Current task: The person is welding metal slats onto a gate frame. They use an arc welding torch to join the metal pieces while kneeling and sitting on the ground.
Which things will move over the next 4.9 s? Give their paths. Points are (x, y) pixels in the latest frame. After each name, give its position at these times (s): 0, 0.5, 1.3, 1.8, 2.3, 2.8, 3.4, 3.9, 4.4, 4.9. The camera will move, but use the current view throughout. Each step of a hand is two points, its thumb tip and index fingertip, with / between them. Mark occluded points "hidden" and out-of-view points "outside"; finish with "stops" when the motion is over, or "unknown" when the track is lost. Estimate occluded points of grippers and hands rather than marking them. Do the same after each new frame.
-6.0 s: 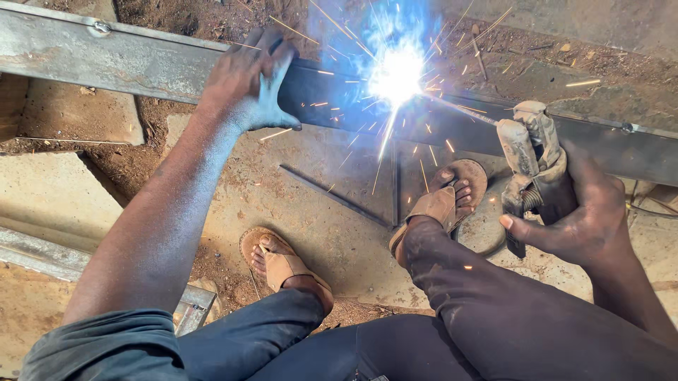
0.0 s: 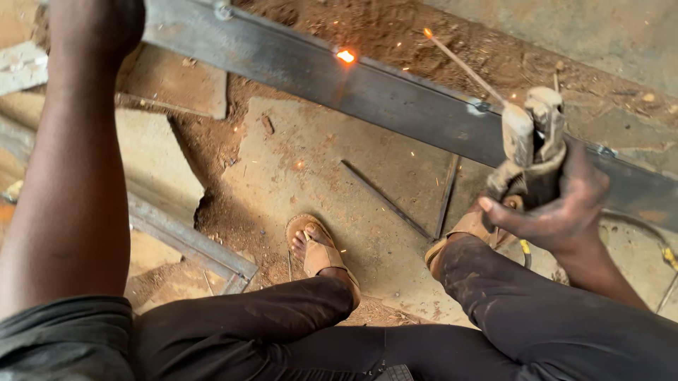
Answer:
welding electrode holder: (533, 148) (620, 251) (617, 305) (598, 285) (627, 318) (633, 297) outside hidden outside outside
short metal rod: (447, 196) (447, 196) (447, 196) (447, 196) (447, 196) (410, 214) (482, 171) (260, 68) (206, 95) (305, 49)
right hand: (485, 198)/(533, 145) (563, 265)/(644, 242) (586, 304)/(659, 309) (585, 287)/(643, 289) (590, 306)/(657, 326) (573, 280)/(652, 294) outside unknown

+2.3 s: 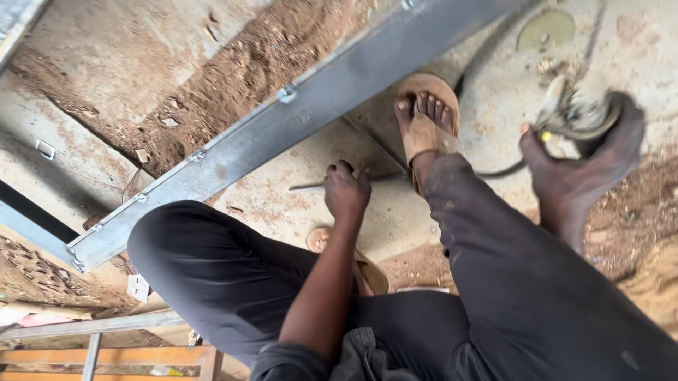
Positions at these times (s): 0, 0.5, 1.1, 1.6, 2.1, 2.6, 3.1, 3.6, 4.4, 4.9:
welding electrode holder: (574, 116) (526, 112) (503, 16) outside (15, 108) outside outside outside outside outside
short metal rod: (376, 143) (382, 165) (330, 130) (68, 302) (110, 295) (117, 235) (137, 226) (133, 201) (140, 196) (135, 198)
left hand: (370, 169)/(349, 165) (376, 140)/(359, 140) (321, 162)/(328, 161) (68, 301)/(79, 285) (117, 269)/(114, 265) (135, 217)/(137, 207) (171, 212)/(167, 201) (171, 185)/(175, 177) stops
right hand: (538, 133)/(601, 102) (475, 139)/(536, 96) (435, 60)/outside (2, 295)/outside (52, 158)/(6, 92) (82, 10)/outside outside outside outside outside

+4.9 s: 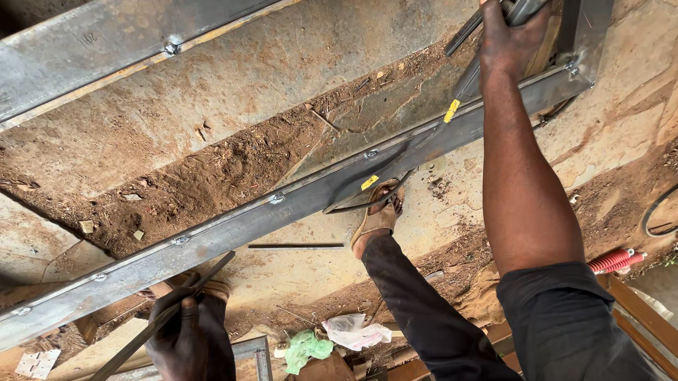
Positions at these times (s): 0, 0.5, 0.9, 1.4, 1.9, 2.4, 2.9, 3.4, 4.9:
welding electrode holder: (519, 13) (522, 13) (522, 11) (522, 8) (519, 10) (527, 19) (339, 89) (313, 106) (315, 99)
short metal rod: (164, 315) (163, 317) (160, 318) (158, 318) (157, 321) (172, 313) (289, 116) (276, 126) (278, 129)
left hand: (190, 297)/(190, 288) (190, 299)/(187, 289) (188, 300)/(187, 292) (187, 299)/(186, 290) (186, 300)/(187, 289) (199, 302)/(202, 300) (312, 148)/(304, 128) (295, 152)/(291, 132) (296, 150)/(284, 129)
right hand: (492, 1)/outside (494, 5)/outside outside (490, 4)/outside outside (494, 2)/(550, 7) (303, 119)/(336, 89) (278, 127)/(313, 101) (279, 126)/(316, 94)

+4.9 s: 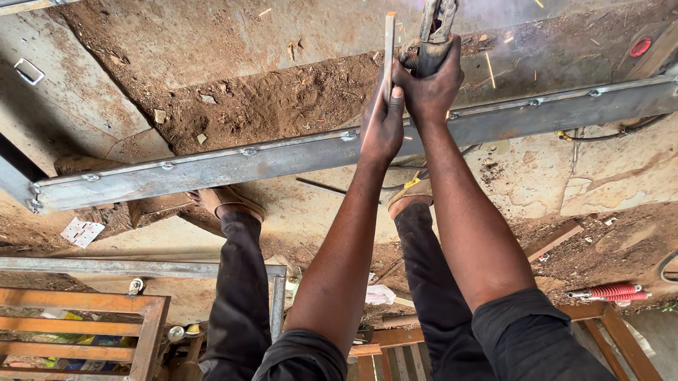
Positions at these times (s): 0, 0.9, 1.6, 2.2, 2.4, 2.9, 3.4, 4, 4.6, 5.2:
welding electrode holder: (433, 42) (431, 41) (340, 62) (240, 69) (241, 66) (242, 65) stops
short metal rod: (388, 64) (385, 63) (315, 112) (227, 113) (228, 107) (227, 105) (227, 104) (227, 101) stops
left hand: (400, 89)/(391, 66) (397, 88)/(389, 62) (338, 117)/(333, 101) (246, 116)/(257, 109) (247, 114)/(261, 110) (246, 112)/(258, 107) (246, 111)/(258, 106) (247, 110)/(254, 103) (248, 108)/(258, 102) (247, 107)/(254, 98)
right hand: (389, 60)/(433, 38) (389, 61)/(434, 33) (314, 91)/(345, 60) (221, 100)/(241, 56) (225, 96)/(241, 50) (223, 96)/(241, 46) (227, 94)/(246, 53) (232, 91)/(249, 50) stops

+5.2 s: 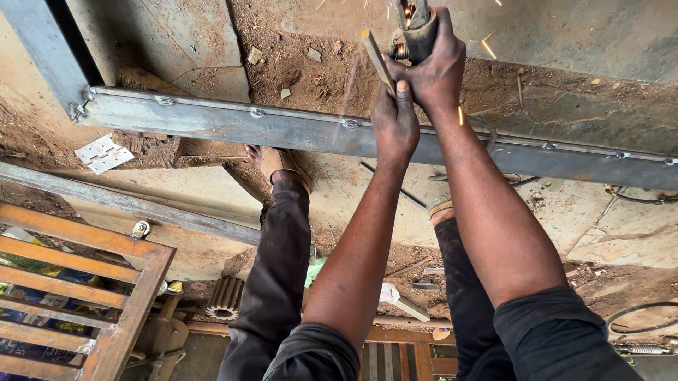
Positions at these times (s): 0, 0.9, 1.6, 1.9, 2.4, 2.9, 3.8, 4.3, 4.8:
welding electrode holder: (415, 34) (225, 9) outside (244, 0) outside outside outside outside (242, 4)
short metal rod: (379, 64) (197, 54) (192, 33) (193, 32) (199, 30) (196, 28) (195, 24) (197, 23) (170, 68)
left hand: (401, 81)/(401, 73) (227, 56)/(243, 58) (213, 35)/(227, 33) (216, 35)/(229, 33) (219, 34)/(237, 35) (216, 32)/(231, 29) (217, 31)/(227, 27) (215, 28)/(231, 28) (191, 73)/(208, 53)
right hand: (380, 55)/(425, 24) (215, 38)/outside (223, 18)/outside (234, 22)/outside (238, 21)/outside (236, 21)/outside (230, 18)/outside (232, 17)/outside (222, 50)/outside

